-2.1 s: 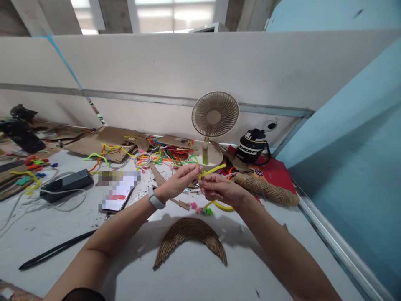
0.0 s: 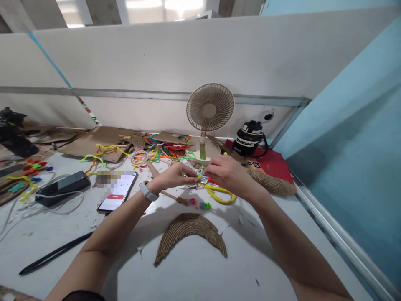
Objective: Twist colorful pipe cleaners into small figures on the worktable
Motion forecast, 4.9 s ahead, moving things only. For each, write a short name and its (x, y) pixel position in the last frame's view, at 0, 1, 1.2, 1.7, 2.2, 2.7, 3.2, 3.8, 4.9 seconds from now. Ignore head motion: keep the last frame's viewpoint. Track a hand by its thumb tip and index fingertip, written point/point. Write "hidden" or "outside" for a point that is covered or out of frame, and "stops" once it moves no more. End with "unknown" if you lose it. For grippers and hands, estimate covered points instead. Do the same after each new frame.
yellow pipe cleaner: (202, 175) (196, 166) (197, 167) (199, 162) (197, 165) (195, 157) (201, 170) (199, 182) (201, 177)
left hand: (200, 182)/(198, 183) (191, 156)/(187, 173) (196, 162)/(190, 175) (193, 156)/(193, 168) unknown
right hand: (205, 171)/(207, 175) (203, 167)/(203, 169) (202, 168)/(201, 170) (198, 171)/(195, 171) (202, 170)/(197, 170) (195, 173)/(193, 172) (196, 178)/(198, 179) (199, 180)/(203, 181) (203, 172)/(207, 174)

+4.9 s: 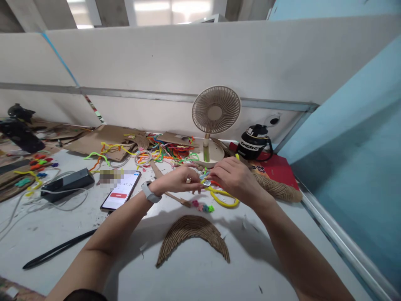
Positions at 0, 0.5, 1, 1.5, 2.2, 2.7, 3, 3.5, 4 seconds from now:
yellow pipe cleaner: (206, 179) (198, 157) (191, 149) (217, 162) (220, 166) (215, 174) (219, 168) (216, 172) (200, 169)
left hand: (205, 188)/(197, 194) (201, 168)/(198, 178) (197, 158)/(196, 169) (212, 177)/(205, 184) (208, 174)/(208, 180) (200, 160)/(201, 166) (193, 153)/(193, 172) (199, 161)/(198, 171) (192, 153)/(191, 162)
right hand: (208, 175)/(212, 176) (212, 170)/(213, 165) (213, 166)/(217, 171) (210, 164)/(210, 171) (212, 165)/(211, 168) (209, 170)/(205, 169) (211, 167)/(208, 169) (208, 170)/(202, 170) (203, 177)/(199, 175)

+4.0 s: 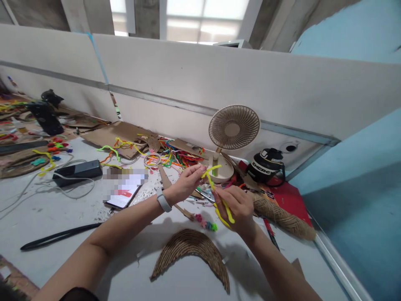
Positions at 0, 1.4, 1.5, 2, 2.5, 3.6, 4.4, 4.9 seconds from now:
yellow pipe cleaner: (213, 184) (216, 185) (215, 186) (217, 196) (213, 199) (217, 193) (218, 182) (207, 187)
left hand: (208, 167)/(204, 176) (212, 177)/(205, 186) (212, 179)/(205, 187) (210, 190)/(203, 195) (212, 204)/(199, 207) (216, 196)/(211, 198) (215, 181)/(214, 187) (208, 177)/(201, 189)
right hand: (214, 193)/(211, 191) (209, 189)/(212, 199) (209, 191)/(211, 199) (212, 199)/(213, 204) (215, 194)/(215, 200) (220, 189)/(222, 193) (219, 190)/(220, 195) (212, 187)/(214, 189)

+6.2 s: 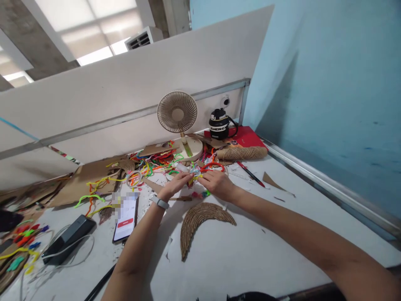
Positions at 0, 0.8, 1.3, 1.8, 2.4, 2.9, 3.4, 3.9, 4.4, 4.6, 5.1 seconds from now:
yellow pipe cleaner: (196, 177) (198, 177) (195, 175) (196, 176) (198, 173) (195, 172) (198, 188) (201, 178) (198, 172) stops
left hand: (194, 174)/(190, 184) (196, 179)/(196, 185) (192, 173)/(194, 181) (193, 169)/(190, 183) (196, 173)/(190, 181) (193, 171)/(191, 178) (198, 185)/(195, 192) (195, 176)/(197, 185) (198, 176)/(199, 180) (198, 178)/(199, 182) (197, 174)/(198, 180)
right hand: (201, 180)/(200, 181) (201, 180)/(198, 179) (202, 180)/(197, 178) (202, 182)/(197, 180) (201, 182)/(197, 179) (199, 181)/(197, 182) (200, 185)/(203, 187) (204, 175)/(204, 175) (205, 171)/(204, 171) (205, 173)/(203, 172) (206, 165)/(197, 166)

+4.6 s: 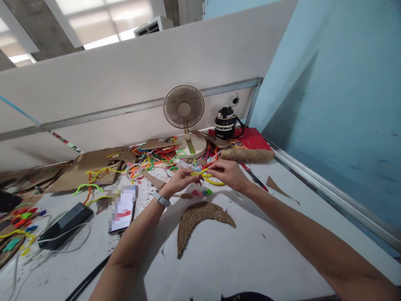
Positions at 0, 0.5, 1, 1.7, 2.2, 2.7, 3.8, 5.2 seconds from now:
yellow pipe cleaner: (200, 171) (201, 168) (210, 167) (215, 162) (215, 162) (215, 162) (213, 164) (213, 167)
right hand: (208, 171)/(206, 171) (211, 163)/(201, 164) (204, 170)/(200, 168) (207, 166)/(206, 165) (206, 166)/(205, 166) (206, 166)/(206, 166) (204, 168)/(203, 168) (208, 167)/(205, 166)

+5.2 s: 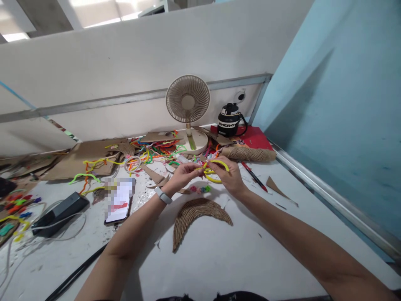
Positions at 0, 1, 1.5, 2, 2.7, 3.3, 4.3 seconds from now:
yellow pipe cleaner: (215, 163) (200, 159) (206, 163) (203, 166) (205, 168) (205, 168) (202, 173)
left hand: (204, 170)/(205, 172) (195, 162)/(197, 162) (201, 165)/(202, 165) (201, 164)/(197, 174) (202, 167)/(198, 175) (202, 172)/(200, 176) (202, 171)/(198, 180)
right hand: (209, 163)/(206, 162) (221, 155)/(211, 160) (204, 168)/(207, 175) (201, 176)/(203, 180) (202, 176)/(204, 181) (203, 175)/(204, 180) (202, 180)/(203, 184)

